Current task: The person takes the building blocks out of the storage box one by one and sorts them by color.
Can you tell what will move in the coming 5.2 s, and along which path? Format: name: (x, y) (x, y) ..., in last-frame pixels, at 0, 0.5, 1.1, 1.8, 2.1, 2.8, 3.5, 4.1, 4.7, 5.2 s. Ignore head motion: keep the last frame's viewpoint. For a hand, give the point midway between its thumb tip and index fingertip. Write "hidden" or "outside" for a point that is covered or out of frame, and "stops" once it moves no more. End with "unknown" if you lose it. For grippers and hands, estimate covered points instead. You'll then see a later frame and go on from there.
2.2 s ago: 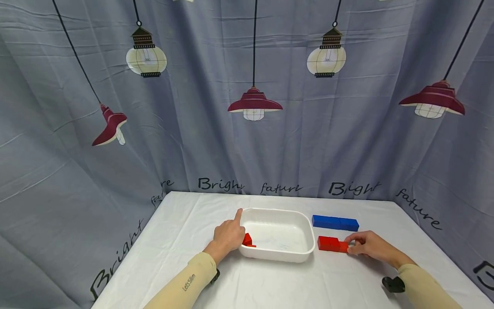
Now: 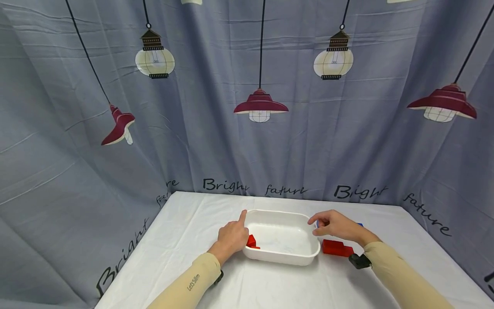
red cube block: (252, 241) (252, 241) (252, 241) (252, 241) (252, 241) (252, 241) (251, 241) (255, 239) (267, 232) (284, 228)
right hand: (316, 228) (298, 225) (279, 225) (268, 229) (264, 231) (260, 238) (260, 241) (264, 238) (277, 231) (293, 227)

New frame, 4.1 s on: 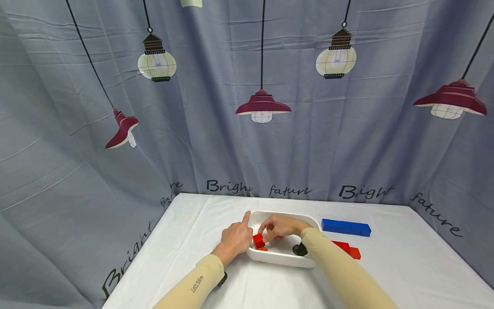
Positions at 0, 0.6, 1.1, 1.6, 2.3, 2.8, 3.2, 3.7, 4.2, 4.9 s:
red cube block: (259, 240) (271, 233) (288, 229) (305, 224) (331, 227) (343, 231) (353, 236) (364, 242) (367, 250) (365, 252)
right hand: (268, 240) (280, 232) (297, 228) (314, 223) (340, 226) (353, 228) (363, 234) (374, 242) (378, 248) (376, 251)

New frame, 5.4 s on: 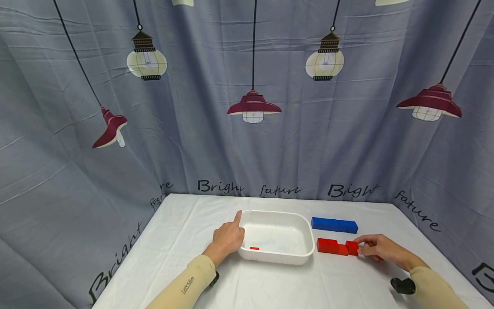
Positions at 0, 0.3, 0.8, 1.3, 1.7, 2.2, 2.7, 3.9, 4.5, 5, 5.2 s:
right hand: (362, 247) (362, 247) (357, 240) (344, 230) (330, 225) (316, 224) (301, 225) (272, 236) (266, 242) (263, 247) (263, 249)

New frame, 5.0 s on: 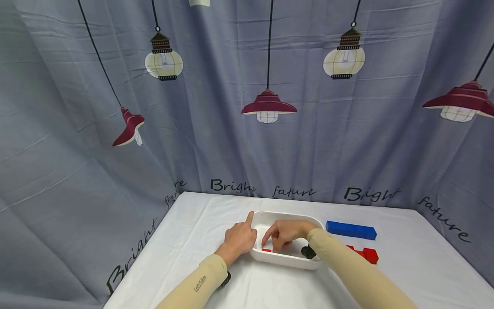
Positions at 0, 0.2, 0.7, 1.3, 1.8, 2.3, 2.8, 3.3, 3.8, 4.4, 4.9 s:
small orange-red block: (266, 251) (266, 251) (266, 250) (266, 246) (267, 245) (267, 245) (267, 244) (271, 236) (284, 229) (307, 224) (329, 226)
right hand: (276, 249) (275, 251) (274, 251) (273, 246) (276, 246) (276, 246) (277, 244) (280, 237) (292, 231) (315, 225) (338, 226)

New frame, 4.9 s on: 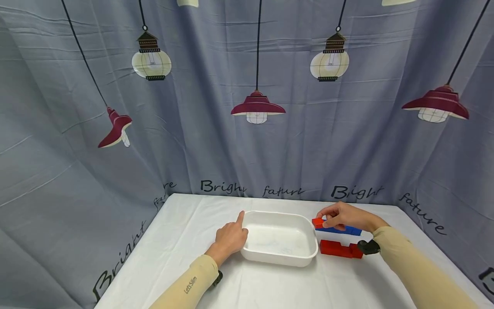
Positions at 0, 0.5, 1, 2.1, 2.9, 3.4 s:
small orange-red block: (317, 223) (335, 226) (348, 231) (367, 243) (366, 252) (366, 252)
right hand: (326, 222) (343, 226) (355, 232) (375, 244) (373, 252) (373, 253)

